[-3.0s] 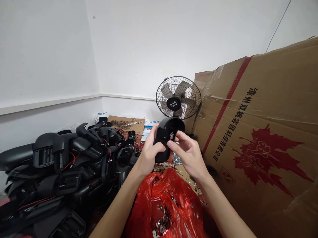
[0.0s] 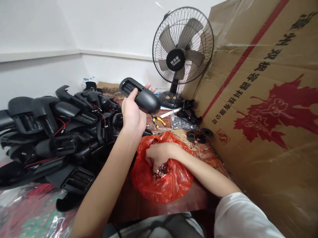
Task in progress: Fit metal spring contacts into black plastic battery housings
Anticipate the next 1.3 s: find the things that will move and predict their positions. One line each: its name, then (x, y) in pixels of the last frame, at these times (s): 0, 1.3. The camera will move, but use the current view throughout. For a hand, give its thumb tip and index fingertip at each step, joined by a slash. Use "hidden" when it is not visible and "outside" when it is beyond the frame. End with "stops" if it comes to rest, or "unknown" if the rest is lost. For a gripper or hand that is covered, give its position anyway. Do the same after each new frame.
left hand: (138, 88)/(139, 83) (142, 87)/(148, 85)
right hand: (156, 172)/(153, 168) (154, 158)/(152, 162)

